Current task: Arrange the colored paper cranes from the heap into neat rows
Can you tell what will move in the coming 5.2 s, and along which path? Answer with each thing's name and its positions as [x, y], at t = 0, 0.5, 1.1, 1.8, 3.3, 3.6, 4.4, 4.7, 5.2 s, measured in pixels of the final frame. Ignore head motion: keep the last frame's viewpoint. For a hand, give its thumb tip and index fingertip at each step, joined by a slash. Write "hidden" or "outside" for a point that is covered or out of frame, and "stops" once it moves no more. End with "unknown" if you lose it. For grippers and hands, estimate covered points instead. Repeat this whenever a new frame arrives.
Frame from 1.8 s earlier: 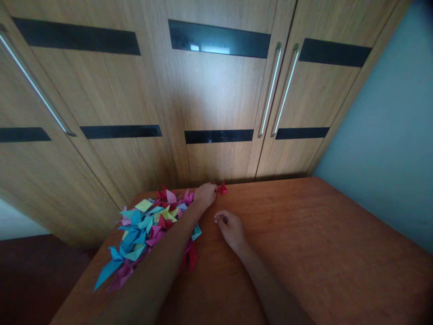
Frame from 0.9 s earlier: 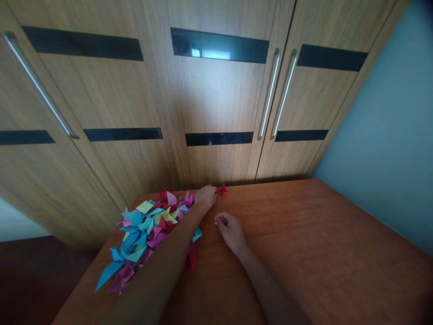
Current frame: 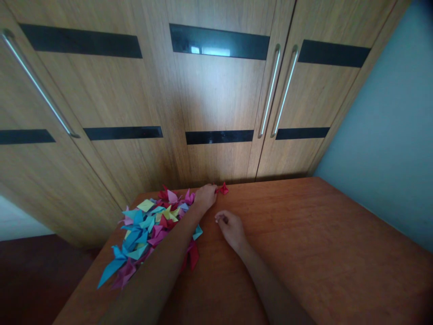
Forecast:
red paper crane: hidden hidden hidden [170, 234] [236, 188] [234, 190] stops
left hand: [216, 193]/[217, 192] [183, 221]/[189, 213] [159, 259]/[173, 250] [160, 243]/[165, 235] [234, 188]/[235, 192] [233, 188]/[234, 192] [228, 188]/[230, 187] [198, 204]/[201, 197] [160, 227]/[165, 219]
right hand: [220, 218]/[215, 218] [216, 226]/[210, 224] [201, 249]/[192, 249] [200, 238]/[195, 236] [223, 220]/[217, 222] [222, 220]/[217, 222] [222, 220]/[216, 221] [220, 223]/[215, 226] [205, 245]/[197, 247]

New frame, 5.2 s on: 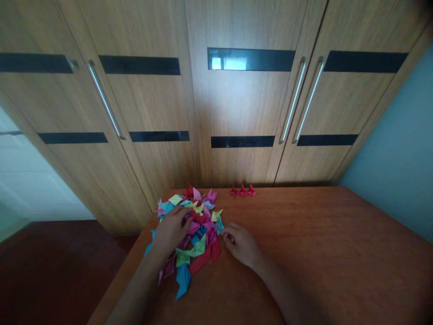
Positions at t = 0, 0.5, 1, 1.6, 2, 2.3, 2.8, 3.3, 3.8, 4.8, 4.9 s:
red paper crane: [200, 218] [202, 217] [205, 218] [226, 223] [236, 225] [239, 222] [261, 191] [265, 191] [264, 190] stops
left hand: [190, 217]/[193, 211] [195, 213]/[195, 206] [195, 216]/[199, 215] [217, 225]/[221, 223] [226, 234]/[231, 231] [228, 229]/[232, 226] [256, 194]/[259, 195] [263, 188]/[264, 192] [263, 190]/[265, 192] [238, 196]/[240, 194] [231, 200]/[233, 197]
right hand: [228, 238]/[221, 239] [229, 237]/[222, 238] [228, 235]/[222, 236] [231, 221]/[229, 222] [239, 217]/[238, 221] [243, 215]/[241, 217] [243, 218]/[239, 218] [239, 220]/[237, 222] [239, 219]/[237, 223] [240, 221]/[235, 218] [239, 222]/[235, 218]

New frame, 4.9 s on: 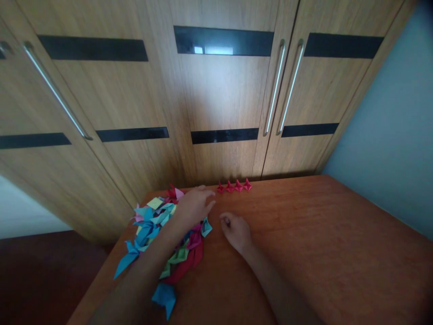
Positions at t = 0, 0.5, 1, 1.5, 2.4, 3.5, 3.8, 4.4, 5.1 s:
light blue paper crane: [206, 227] [206, 227] [206, 227] [206, 227] [206, 227] [208, 221] [212, 219] [254, 187] [256, 185]
left hand: [213, 201]/[216, 197] [166, 292]/[168, 270] [171, 285]/[174, 266] [168, 264]/[175, 254] [170, 263]/[175, 262] [200, 229]/[204, 224] [202, 219]/[207, 218] [199, 228]/[203, 217] [194, 227]/[200, 219]
right hand: [225, 222]/[220, 218] [214, 237]/[208, 230] [212, 244]/[203, 233] [213, 242]/[203, 234] [213, 242]/[203, 237] [211, 232]/[205, 232] [222, 218]/[222, 207] [257, 195]/[258, 195] [258, 189]/[262, 191]

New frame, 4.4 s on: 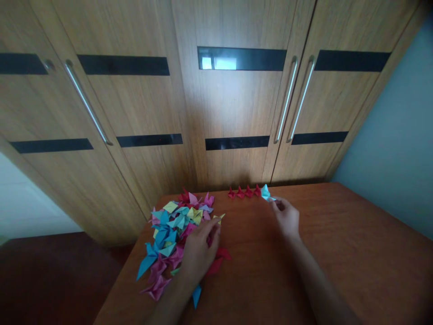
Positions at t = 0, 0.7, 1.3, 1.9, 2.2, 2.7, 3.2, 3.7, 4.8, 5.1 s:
light blue paper crane: hidden hidden hidden hidden hidden hidden [218, 224] [226, 236] [277, 192] [276, 190]
left hand: [217, 231]/[221, 221] [212, 230]/[217, 223] [211, 229]/[216, 223] [174, 223]/[181, 215] [177, 228]/[186, 221] [179, 220]/[184, 218] [210, 224]/[212, 222] [221, 235]/[224, 233] [227, 243]/[235, 244] [227, 245]/[236, 245]
right hand: [270, 200]/[270, 200] [269, 195]/[272, 197] [268, 195]/[272, 197] [261, 214]/[263, 218] [258, 218]/[260, 224] [259, 218]/[260, 223] [239, 226]/[237, 222] [232, 235]/[234, 241] [282, 196]/[285, 197] [279, 195]/[282, 196]

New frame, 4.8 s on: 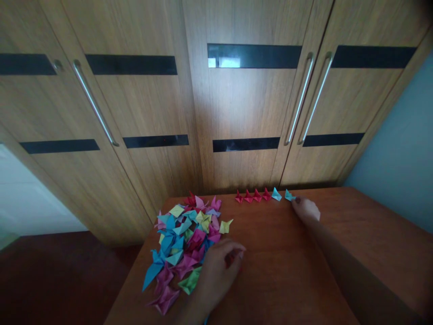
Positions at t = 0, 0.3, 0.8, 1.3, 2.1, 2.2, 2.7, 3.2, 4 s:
light blue paper crane: hidden hidden hidden hidden hidden hidden [243, 241] [244, 242] [251, 230]
left hand: [239, 253]/[247, 253] [240, 255]/[249, 255] [239, 255]/[249, 254] [236, 251]/[244, 250] [185, 230]/[188, 223] [184, 229]/[188, 221] [234, 247]/[242, 238] [232, 242]/[232, 226] [231, 240]/[235, 236]
right hand: [293, 200]/[296, 201] [290, 199]/[293, 200] [289, 199]/[293, 201] [290, 205]/[292, 208] [280, 222]/[278, 223] [280, 221]/[278, 223] [249, 235]/[244, 234] [250, 238]/[246, 237] [259, 230]/[258, 229]

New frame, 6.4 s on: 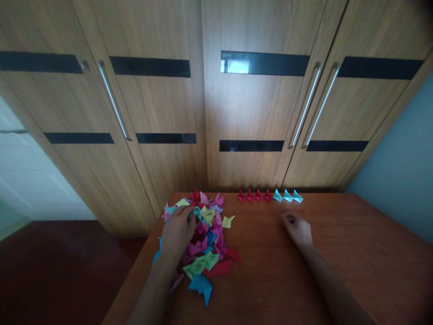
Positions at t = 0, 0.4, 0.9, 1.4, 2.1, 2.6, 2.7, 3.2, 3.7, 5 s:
light blue paper crane: hidden hidden [198, 207] [235, 224] [247, 237] [247, 239] [248, 235] [309, 185] [305, 195] [306, 197]
left hand: [195, 216]/[198, 210] [192, 218]/[195, 215] [192, 217]/[196, 209] [225, 230]/[229, 230] [239, 239]/[242, 235] [238, 238]/[243, 239] [238, 236]/[242, 237] [242, 242]/[249, 244] [243, 246]/[251, 247] [233, 240]/[240, 237]
right hand: [284, 216]/[284, 218] [279, 220]/[279, 223] [280, 220]/[278, 220] [259, 229]/[256, 227] [253, 236]/[250, 238] [251, 239]/[249, 242] [256, 235]/[254, 239] [313, 191]/[313, 193] [308, 199]/[312, 201] [292, 217]/[292, 218]

